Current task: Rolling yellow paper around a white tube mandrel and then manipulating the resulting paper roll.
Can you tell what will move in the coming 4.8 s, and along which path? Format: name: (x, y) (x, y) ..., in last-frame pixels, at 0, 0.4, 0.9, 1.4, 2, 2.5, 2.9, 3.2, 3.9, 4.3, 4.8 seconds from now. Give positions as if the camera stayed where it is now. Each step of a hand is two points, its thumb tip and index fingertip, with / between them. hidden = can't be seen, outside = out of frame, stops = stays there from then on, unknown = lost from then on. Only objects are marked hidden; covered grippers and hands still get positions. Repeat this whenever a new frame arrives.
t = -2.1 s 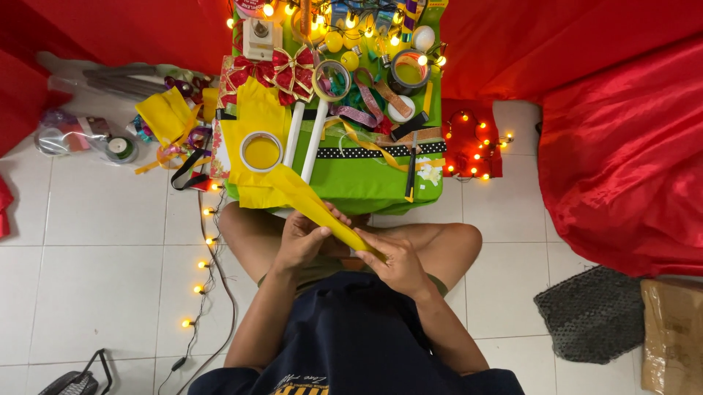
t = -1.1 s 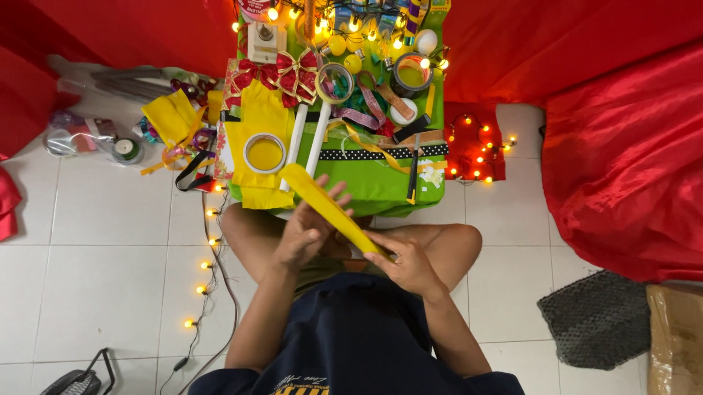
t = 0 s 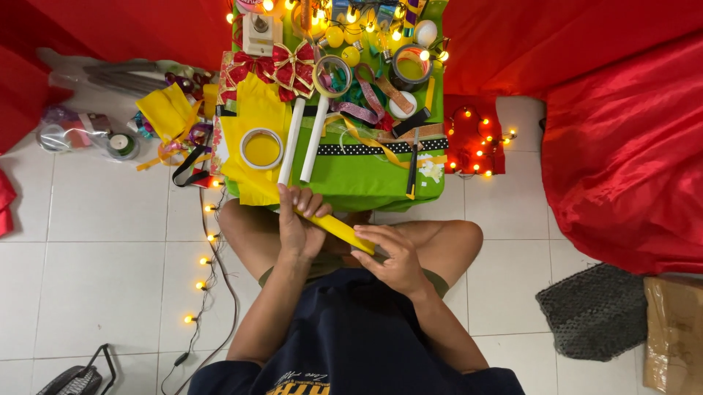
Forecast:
yellow paper-wrapped tube: (322, 219) (313, 213) (340, 213) (326, 216) (328, 229) (323, 244) (323, 277) (323, 277) (331, 257) stops
left hand: (277, 186)/(293, 204) (290, 190)/(306, 206) (357, 269)/(365, 234) (362, 230)/(365, 226) (344, 236)/(338, 231) (336, 246)/(333, 242) (345, 284)/(340, 280) (339, 287)/(332, 289) (348, 271)/(339, 271) (350, 266)/(343, 265) (351, 263)/(346, 263)
right hand: (351, 250)/(353, 231) (346, 233)/(338, 220) (386, 238)/(379, 225) (382, 241)/(370, 227) (376, 252)/(382, 198) (354, 251)/(359, 230) (345, 279)/(349, 262) (338, 274)/(340, 262) (360, 239)/(358, 245) (366, 232)/(362, 243) (352, 254)/(354, 241)

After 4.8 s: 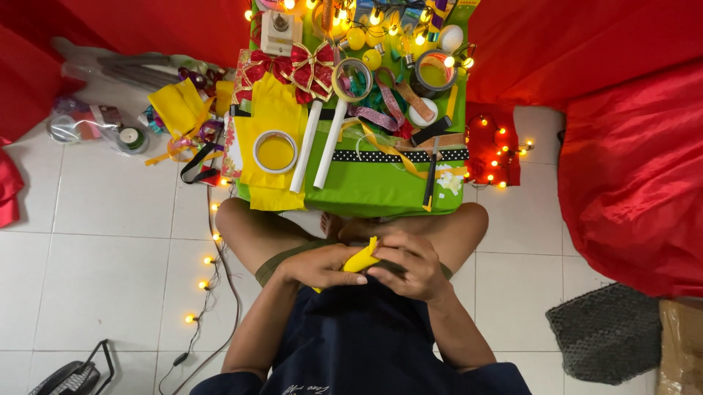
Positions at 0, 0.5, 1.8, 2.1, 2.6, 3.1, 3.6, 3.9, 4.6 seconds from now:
yellow paper-wrapped tube: (346, 268) (341, 272) (330, 242) (328, 240) (337, 241) (337, 243) stops
left hand: (367, 278)/(362, 277) (365, 280)/(361, 278) (352, 246)/(351, 242) (350, 245)/(351, 241) (354, 245)/(357, 241) (354, 249)/(357, 243) (353, 251)/(357, 243) stops
right hand: (370, 270)/(372, 256) (361, 267)/(369, 263) (368, 258)/(376, 249) (369, 255)/(377, 256) (389, 246)/(388, 259) (391, 248)/(394, 241) (377, 255)/(387, 257) (378, 251)/(384, 248) (375, 253)/(378, 251)

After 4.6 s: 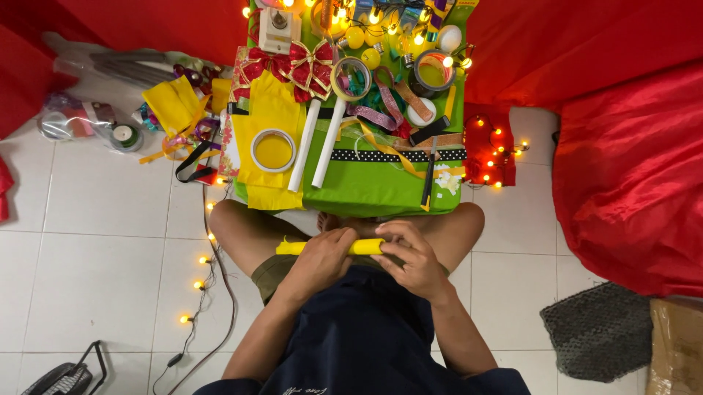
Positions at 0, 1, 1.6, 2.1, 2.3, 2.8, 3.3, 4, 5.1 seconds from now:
yellow paper-wrapped tube: (332, 247) (323, 231) (361, 245) (357, 221) (359, 233) (355, 253) (352, 274) (367, 246) (356, 231)
left hand: (351, 255)/(352, 247) (315, 231)/(320, 218) (334, 257)/(343, 224) (354, 239)/(361, 215) (363, 248)/(369, 229) (354, 256)/(365, 258) (343, 268)/(352, 290) (354, 244)/(372, 236) (362, 236)/(361, 215)
right hand: (374, 254)/(377, 252) (356, 247)/(359, 233) (382, 246)/(372, 237) (387, 227)/(412, 197) (376, 236)/(381, 209) (364, 252)/(368, 222) (358, 272)/(340, 251) (372, 235)/(369, 221) (367, 237)/(381, 206)

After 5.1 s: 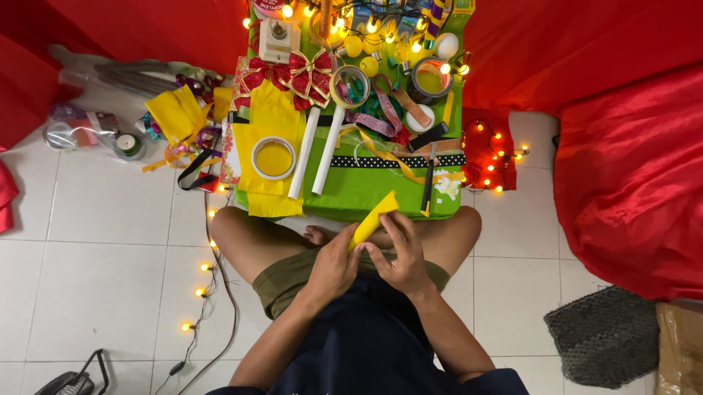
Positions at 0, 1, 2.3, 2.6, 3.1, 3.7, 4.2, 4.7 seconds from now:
yellow paper-wrapped tube: (357, 238) (351, 243) (344, 246) (346, 258) (341, 288) (343, 294) (344, 285) (347, 289)
left hand: (363, 243)/(362, 222) (364, 245)/(364, 223) (358, 252)/(359, 231) (362, 262)/(373, 246) (355, 294)/(356, 302) (352, 297)/(353, 307) (353, 288)/(359, 296) (363, 294)/(362, 303)
right hand: (368, 244)/(382, 213) (387, 229)/(394, 220) (368, 252)/(372, 241) (374, 258)/(377, 248) (371, 290)/(382, 289) (368, 296)/(384, 294) (376, 288)/(380, 283) (380, 291)/(394, 291)

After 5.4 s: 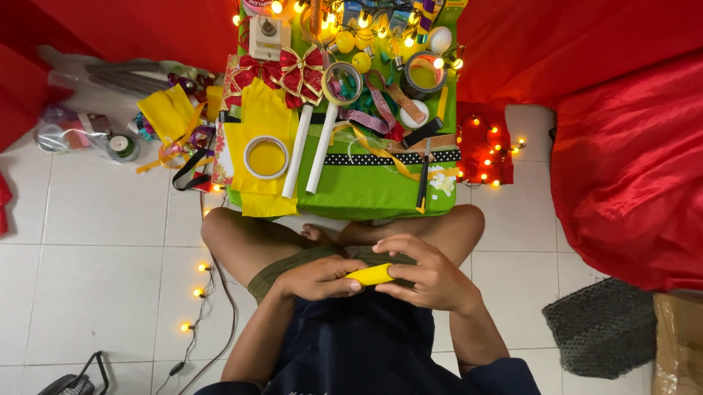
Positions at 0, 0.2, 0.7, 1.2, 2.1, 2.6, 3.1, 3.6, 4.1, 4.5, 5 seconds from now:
yellow paper-wrapped tube: (349, 280) (351, 280) (349, 277) (348, 259) (351, 184) (353, 176) (353, 175) (357, 177) (358, 180) (359, 182) (361, 190)
left hand: (361, 284)/(365, 292) (365, 284)/(368, 292) (361, 280)/(366, 286) (356, 261)/(367, 266) (344, 174)/(351, 156) (367, 185)/(356, 147) (358, 171)/(360, 152) (348, 164)/(360, 160) (352, 167)/(358, 165) (352, 170)/(358, 169) (367, 184)/(362, 173)
right hand: (376, 288)/(391, 280) (381, 289)/(392, 279) (375, 281)/(385, 274) (374, 264)/(381, 242) (368, 216)/(362, 211) (367, 210)/(366, 204) (368, 208)/(365, 202) (380, 205)/(368, 206) (377, 208)/(371, 209) (380, 205)/(369, 208) (369, 211)/(369, 203)

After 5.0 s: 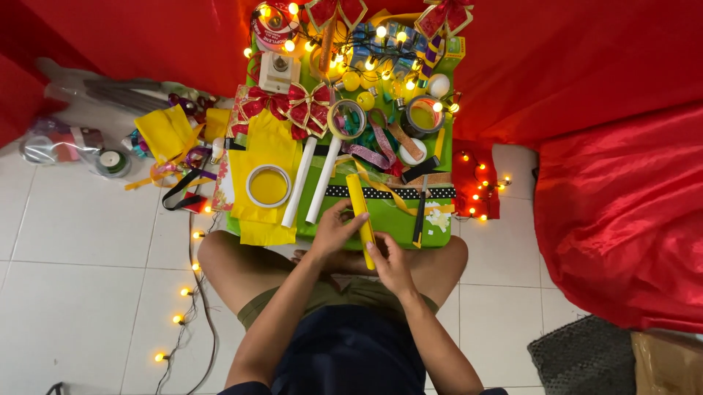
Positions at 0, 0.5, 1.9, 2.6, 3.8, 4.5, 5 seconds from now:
yellow paper-wrapped tube: (362, 222) (365, 241) (364, 219) stops
white tape roll: (268, 185) (268, 185) (268, 185) (268, 185) (388, 264) stops
left hand: (368, 216)/(363, 205) (373, 236)/(361, 215) (374, 225)/(378, 216) (297, 195)/(298, 184) (359, 268)/(371, 264) (368, 265)/(375, 257) (363, 264)/(377, 256)
right hand: (369, 243)/(368, 234) (373, 241)/(371, 233) (395, 242)/(394, 240) (394, 246)/(393, 241) (395, 275)/(389, 251) (382, 271)/(384, 254) (387, 270)/(387, 253)

